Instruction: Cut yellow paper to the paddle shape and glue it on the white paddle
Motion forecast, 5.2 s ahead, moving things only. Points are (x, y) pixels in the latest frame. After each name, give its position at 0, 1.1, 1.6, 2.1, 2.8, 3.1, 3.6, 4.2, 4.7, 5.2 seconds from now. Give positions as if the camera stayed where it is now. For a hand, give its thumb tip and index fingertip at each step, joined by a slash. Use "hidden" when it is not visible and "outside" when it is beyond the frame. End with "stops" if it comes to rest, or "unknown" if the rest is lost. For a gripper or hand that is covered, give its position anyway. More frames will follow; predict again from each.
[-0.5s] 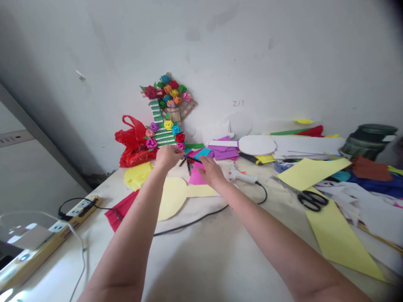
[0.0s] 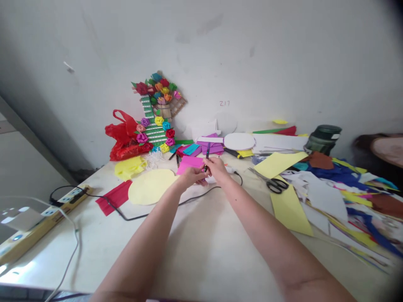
dark purple pen: (207, 157) (217, 153) (218, 157) (223, 160) stops
small pen cap: (205, 169) (172, 163) (171, 154) hidden hidden hidden hidden hidden hidden hidden
left hand: (211, 175)/(207, 180) (175, 165)/(176, 168) (174, 155)/(167, 153) (204, 181)/(199, 171) (208, 183)/(203, 173) (208, 183)/(202, 172) (206, 182)/(201, 171) (206, 175)/(203, 169) (206, 171)/(206, 169) (210, 177)/(206, 171)
right hand: (204, 159)/(203, 166) (213, 151)/(218, 158) (211, 156)/(213, 159) (212, 160)/(214, 160) (214, 164)/(215, 166) stops

